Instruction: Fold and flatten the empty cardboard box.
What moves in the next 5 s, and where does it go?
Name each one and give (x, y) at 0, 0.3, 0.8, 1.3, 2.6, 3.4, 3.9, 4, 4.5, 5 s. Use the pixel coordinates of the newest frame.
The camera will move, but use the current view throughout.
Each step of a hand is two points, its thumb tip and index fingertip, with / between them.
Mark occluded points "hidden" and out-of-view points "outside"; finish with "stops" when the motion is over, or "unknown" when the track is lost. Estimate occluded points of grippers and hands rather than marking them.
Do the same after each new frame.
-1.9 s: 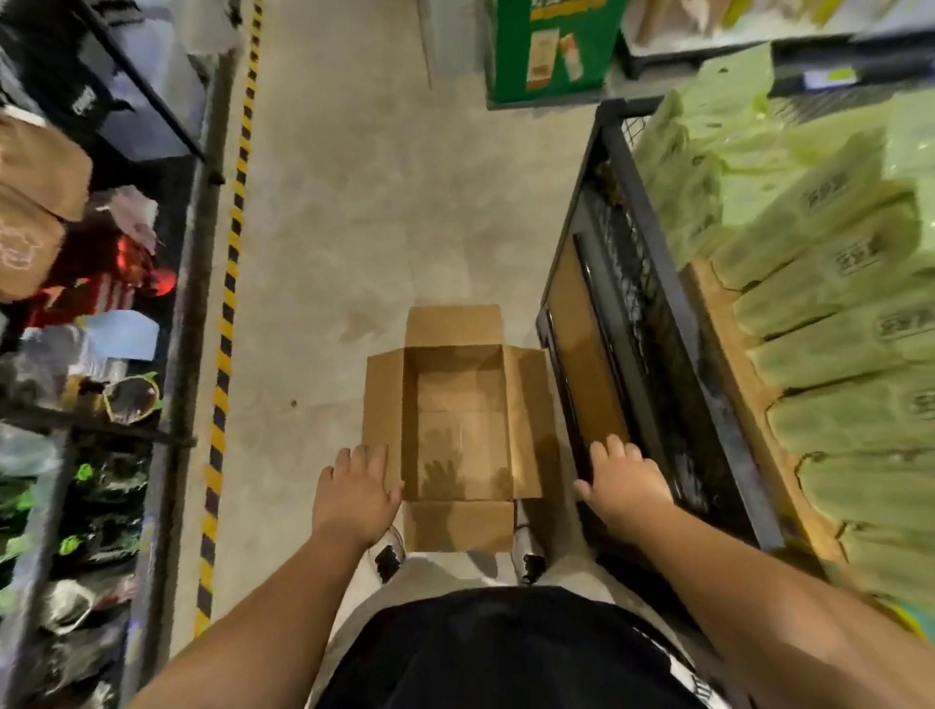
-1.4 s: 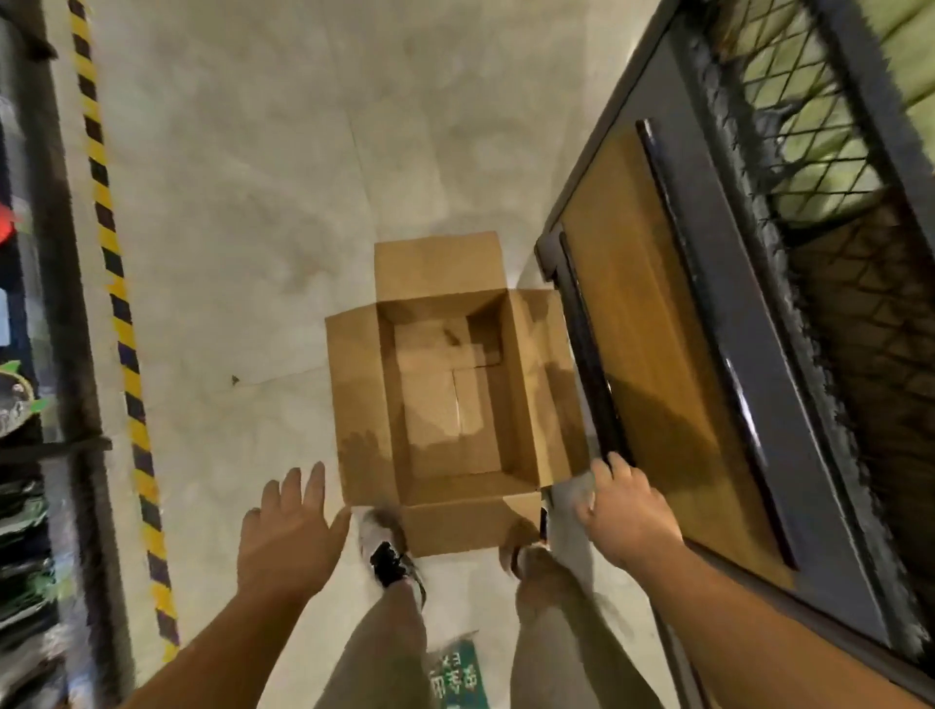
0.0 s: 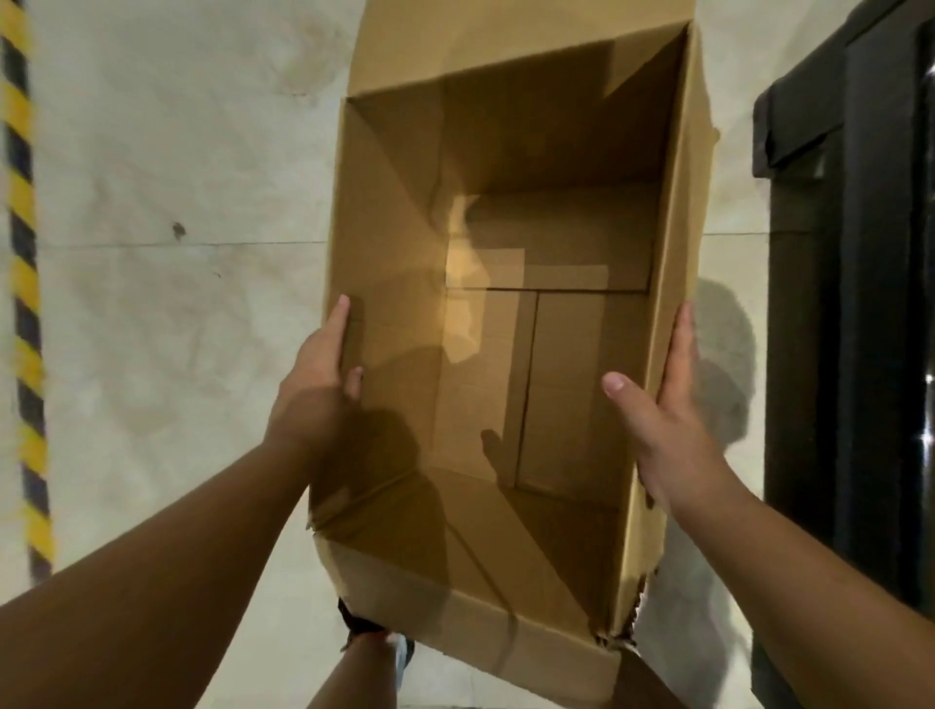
brown cardboard box: (507, 344) (460, 322) (383, 298) (401, 337) (480, 350) (476, 332) (470, 307) (461, 234) (513, 337) (555, 270)
left hand: (364, 363)/(338, 294) (350, 342)/(310, 286) (406, 111)/(274, 8) (396, 127)/(299, 99) (527, 288)/(463, 188) (420, 275)/(403, 192) (459, 266)/(351, 188) (449, 179)/(331, 97) (490, 332)/(404, 279) (558, 330)/(488, 250)
right hand: (597, 367)/(694, 290) (488, 363)/(621, 281) (254, 390)/(372, 273) (482, 362)/(569, 287) (632, 355)/(626, 338) (457, 440)/(532, 323) (493, 349)/(579, 228) (490, 275)/(594, 146) (527, 389)/(598, 312) (605, 344)/(677, 264)

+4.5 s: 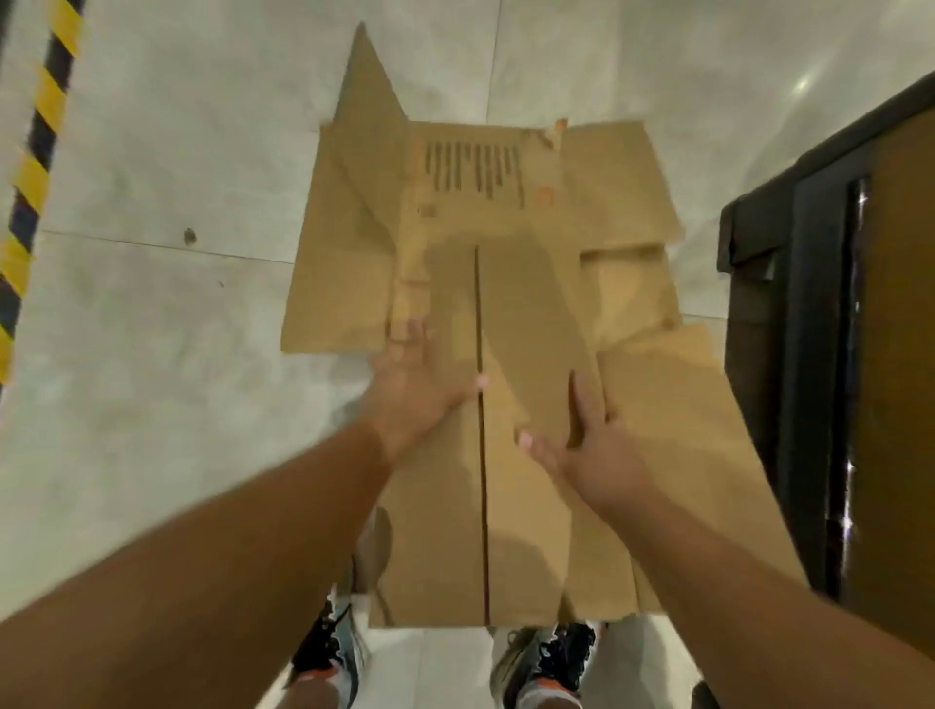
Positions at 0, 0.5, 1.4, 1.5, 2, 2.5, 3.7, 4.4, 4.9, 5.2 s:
brown cardboard box: (504, 380) (544, 328) (487, 335) (488, 334) (493, 317) (492, 319) hidden hidden hidden hidden
left hand: (489, 373)/(415, 315) (545, 379)/(491, 299) (482, 408)/(489, 354) (471, 413)/(477, 350) (399, 384)/(350, 318) (405, 249)/(353, 202) unknown
right hand: (517, 429)/(583, 368) (585, 397)/(653, 336) (486, 404)/(495, 351) (499, 405)/(507, 352) (572, 406)/(614, 360) (591, 285)/(656, 257) unknown

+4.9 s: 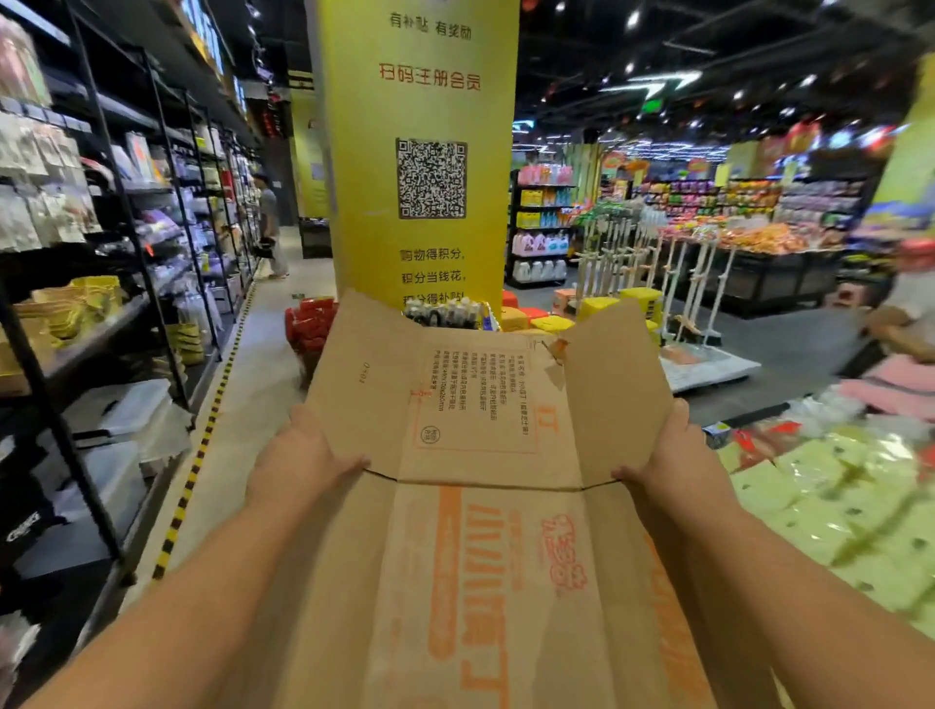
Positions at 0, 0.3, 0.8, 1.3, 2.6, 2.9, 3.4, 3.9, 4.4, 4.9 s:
brown cardboard box: (485, 526) (522, 630) outside hidden hidden hidden hidden hidden hidden hidden
left hand: (370, 460)/(305, 426) (425, 507)/(381, 456) outside/(626, 598) unknown
right hand: (610, 478)/(664, 425) (702, 629)/(807, 592) unknown

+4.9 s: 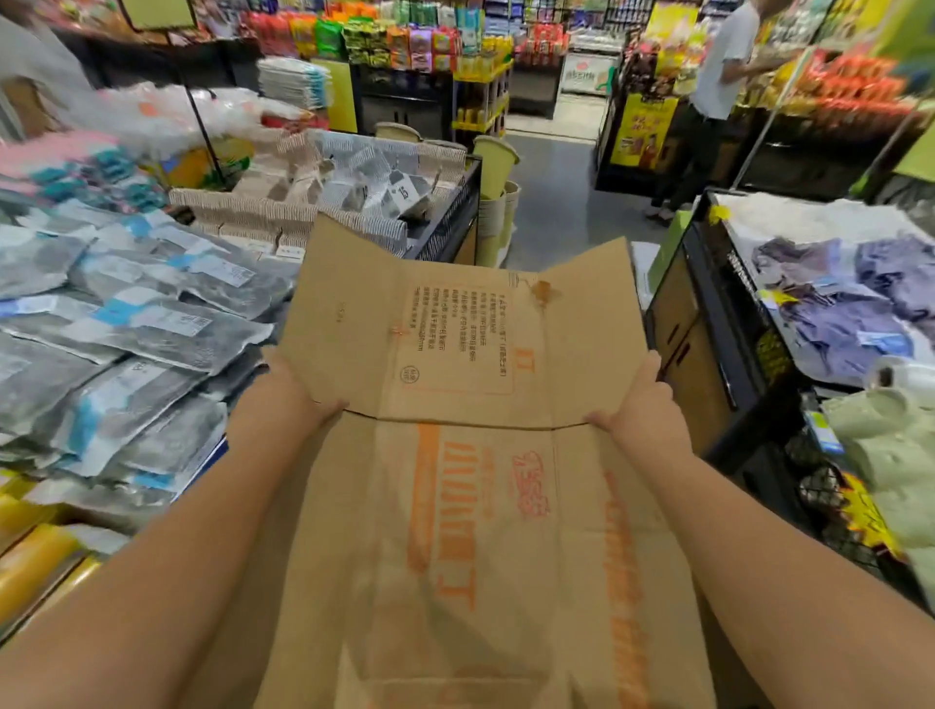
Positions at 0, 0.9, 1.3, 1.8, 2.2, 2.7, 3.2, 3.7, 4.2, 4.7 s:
brown cardboard box: (467, 475) (522, 384) (517, 375) (478, 484) (471, 530) stops
left hand: (343, 403)/(270, 363) (443, 328)/(396, 285) (447, 325)/(416, 301) (432, 448)/(412, 431) (429, 490)/(410, 472) unknown
right hand: (584, 414)/(659, 351) (616, 352)/(669, 313) (596, 350)/(644, 315) (540, 474)/(573, 452) (525, 510)/(553, 491) (518, 511)/(543, 501) (516, 505)/(540, 489) (519, 509)/(545, 492) (524, 510)/(550, 504) (515, 510)/(531, 497)

